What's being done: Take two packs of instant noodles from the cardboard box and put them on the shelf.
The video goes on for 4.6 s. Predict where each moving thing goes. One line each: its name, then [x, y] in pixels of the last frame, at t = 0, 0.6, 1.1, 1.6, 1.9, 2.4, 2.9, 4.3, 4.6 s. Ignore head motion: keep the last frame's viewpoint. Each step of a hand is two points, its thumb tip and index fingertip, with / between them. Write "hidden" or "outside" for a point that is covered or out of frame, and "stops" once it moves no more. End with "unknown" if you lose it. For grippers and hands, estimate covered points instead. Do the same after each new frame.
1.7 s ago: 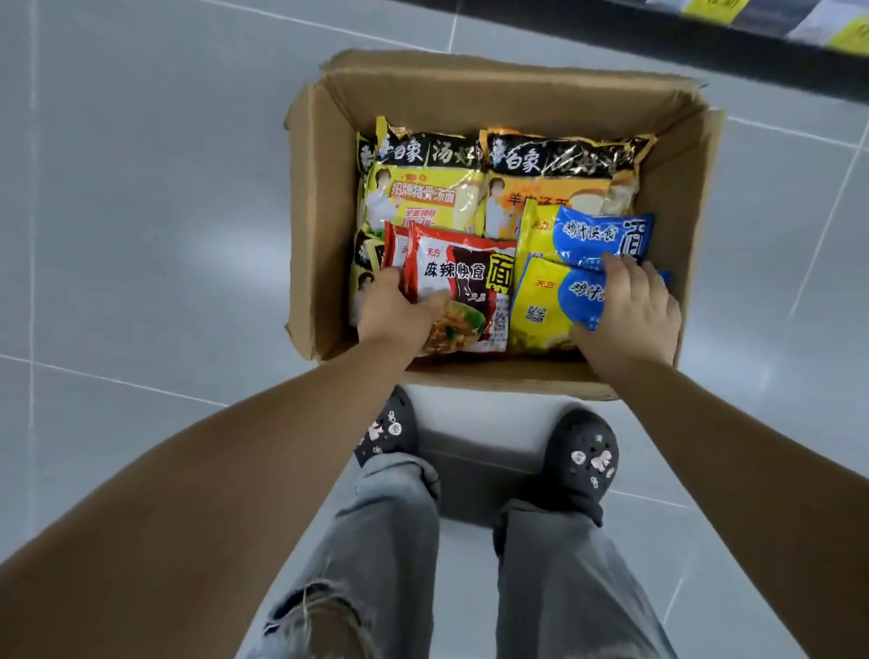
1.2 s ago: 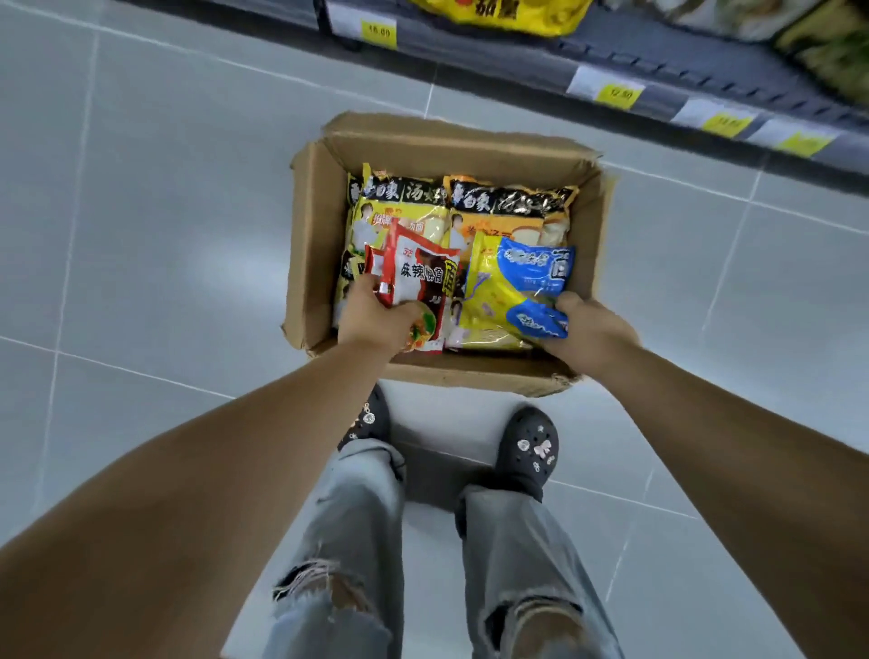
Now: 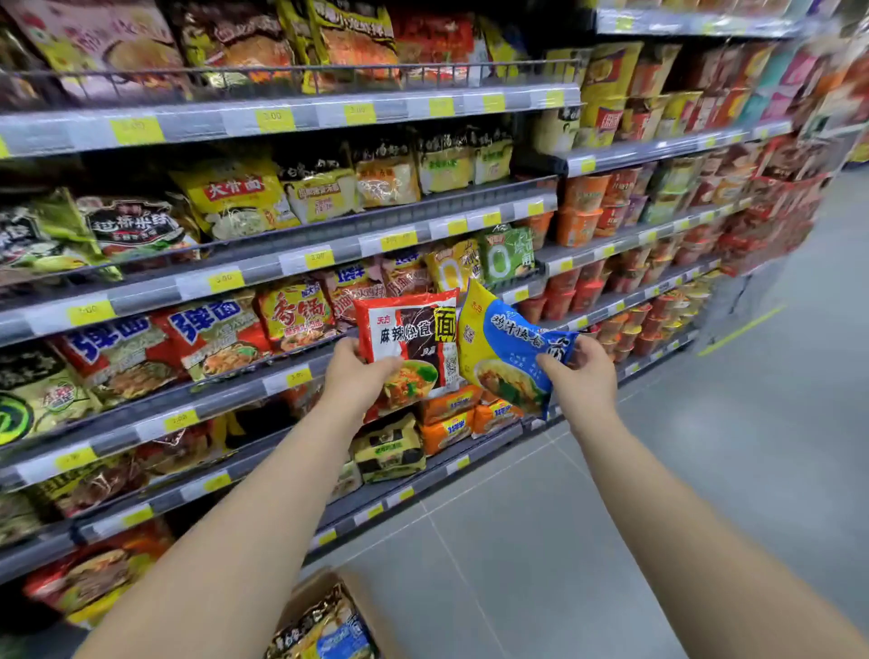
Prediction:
red and white noodle pack: [410, 348] [498, 147] [521, 18] [515, 16] [488, 33] [470, 41] stops
blue and yellow noodle pack: [511, 351] [584, 157] [589, 28] [586, 10] [547, 31] [513, 38] [515, 51] hidden hidden
left hand: [402, 354]/[374, 341] [494, 138]/[471, 135] [505, 37]/[498, 24] [506, 18]/[487, 3] [482, 38]/[457, 1] [516, 42]/[510, 35] [516, 33]/[517, 22] outside outside
right hand: [539, 356]/[548, 343] [631, 145]/[644, 138] [620, 48]/[631, 37] [617, 20]/[632, 7] [597, 19]/[604, 1] [564, 31]/[558, 26] [562, 46]/[552, 36] [433, 546]/[428, 543] [352, 568]/[349, 566]

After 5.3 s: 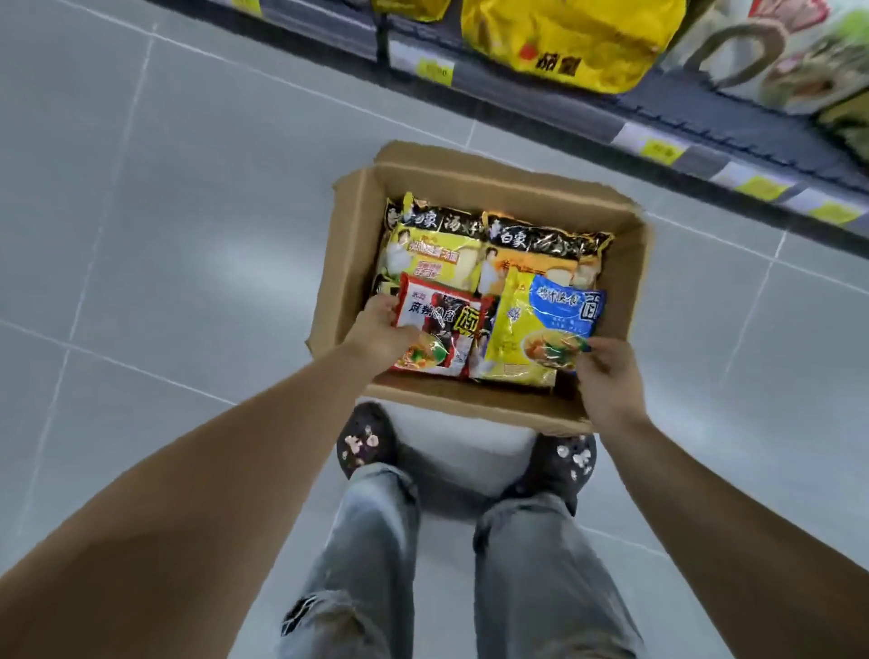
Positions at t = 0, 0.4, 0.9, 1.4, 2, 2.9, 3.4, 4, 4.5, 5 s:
red and white noodle pack: [437, 327] [440, 328] [435, 314] [708, 144] hidden hidden hidden hidden hidden hidden
blue and yellow noodle pack: [546, 322] [543, 321] [529, 322] outside hidden hidden hidden hidden hidden hidden
left hand: [421, 330]/[404, 307] [432, 336]/[395, 313] [426, 314]/[406, 299] [779, 147]/[661, 101] unknown
right hand: [582, 357]/[586, 342] [543, 333]/[571, 314] [535, 325]/[560, 334] outside unknown

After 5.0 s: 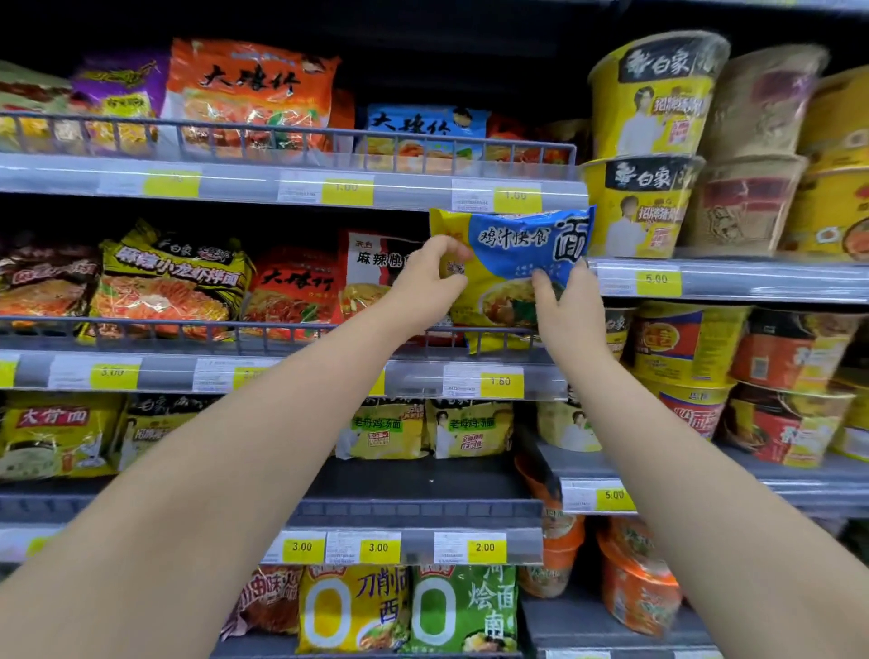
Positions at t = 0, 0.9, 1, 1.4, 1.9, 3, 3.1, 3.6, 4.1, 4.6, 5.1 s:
blue and yellow noodle pack: [508, 272] [498, 287] [495, 290] [503, 290] stops
left hand: [462, 276]/[470, 257] [451, 293]/[468, 271] [452, 286]/[465, 268] [339, 421]/[345, 418] outside outside outside outside outside outside outside
right hand: [535, 266]/[553, 259] [520, 300]/[535, 294] [517, 296]/[525, 295] [394, 420]/[396, 418] outside outside outside outside outside outside outside

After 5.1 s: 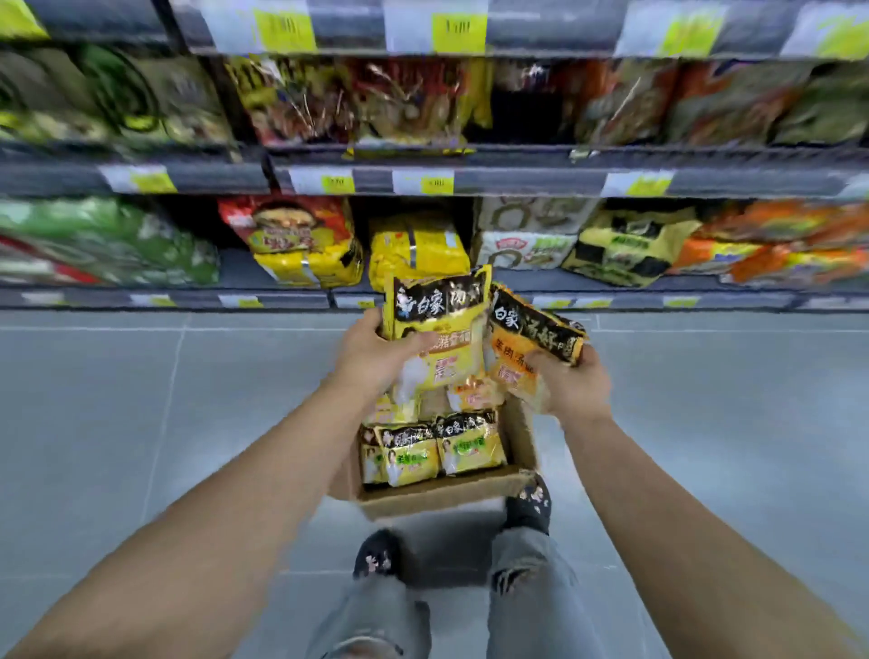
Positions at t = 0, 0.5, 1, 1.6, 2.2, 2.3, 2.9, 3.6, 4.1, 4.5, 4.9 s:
orange and black lamb noodle pack: [530, 347] outside hidden hidden hidden hidden outside hidden hidden hidden hidden

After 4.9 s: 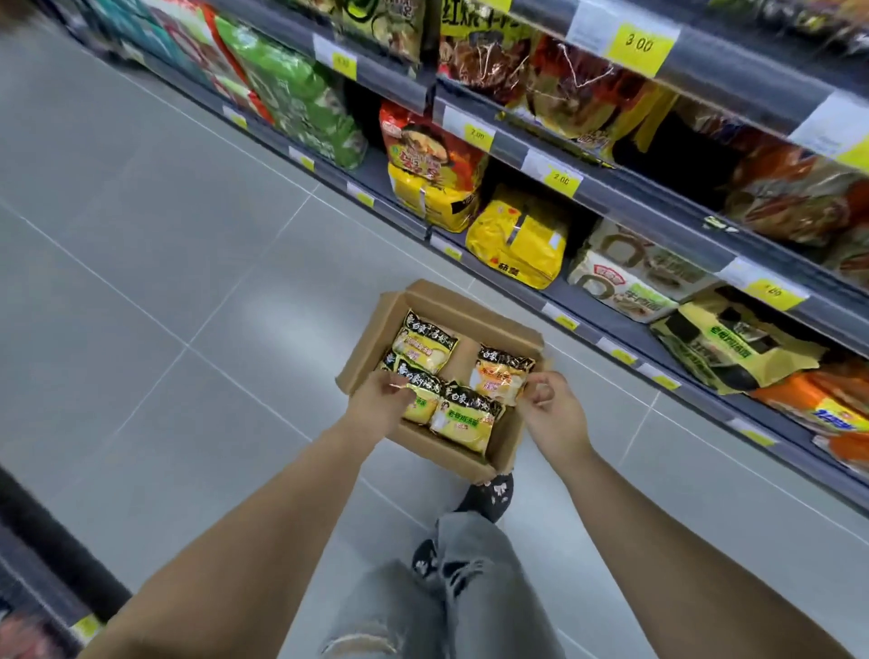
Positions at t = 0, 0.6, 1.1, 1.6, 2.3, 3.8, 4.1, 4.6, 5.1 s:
yellow and black pork bone noodle pack: [424, 345] [424, 345] [438, 349] [440, 350] [472, 308] hidden hidden hidden hidden
orange and black lamb noodle pack: [500, 376] [500, 376] [501, 371] [488, 370] [616, 357] hidden hidden hidden hidden
left hand: [414, 393]/[409, 388] [420, 347]/[414, 336] [433, 347]/[414, 332] [433, 349]/[423, 335] [477, 303]/[440, 290] unknown
right hand: [519, 399]/[522, 381] [490, 379]/[502, 368] [494, 385]/[520, 375] [487, 370]/[507, 369] [611, 368]/[648, 371] unknown

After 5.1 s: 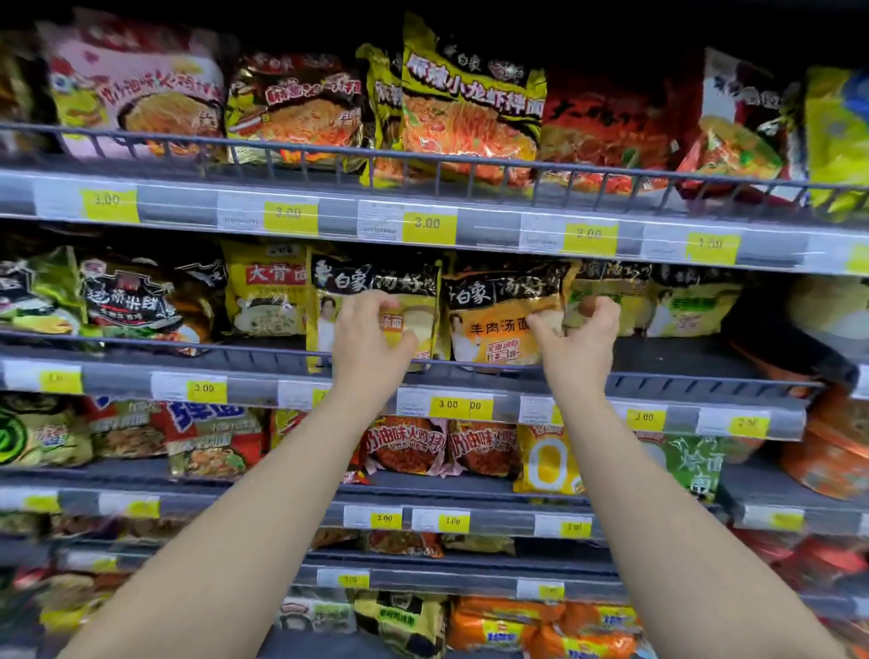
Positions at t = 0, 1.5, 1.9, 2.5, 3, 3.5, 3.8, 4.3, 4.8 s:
yellow and black pork bone noodle pack: [376, 308] hidden hidden hidden hidden hidden hidden hidden [151, 403]
orange and black lamb noodle pack: [505, 317] hidden hidden hidden hidden hidden hidden hidden [271, 440]
left hand: [407, 330]/[394, 305] outside outside outside outside outside outside outside outside
right hand: [536, 314]/[580, 305] outside outside outside outside outside outside outside outside

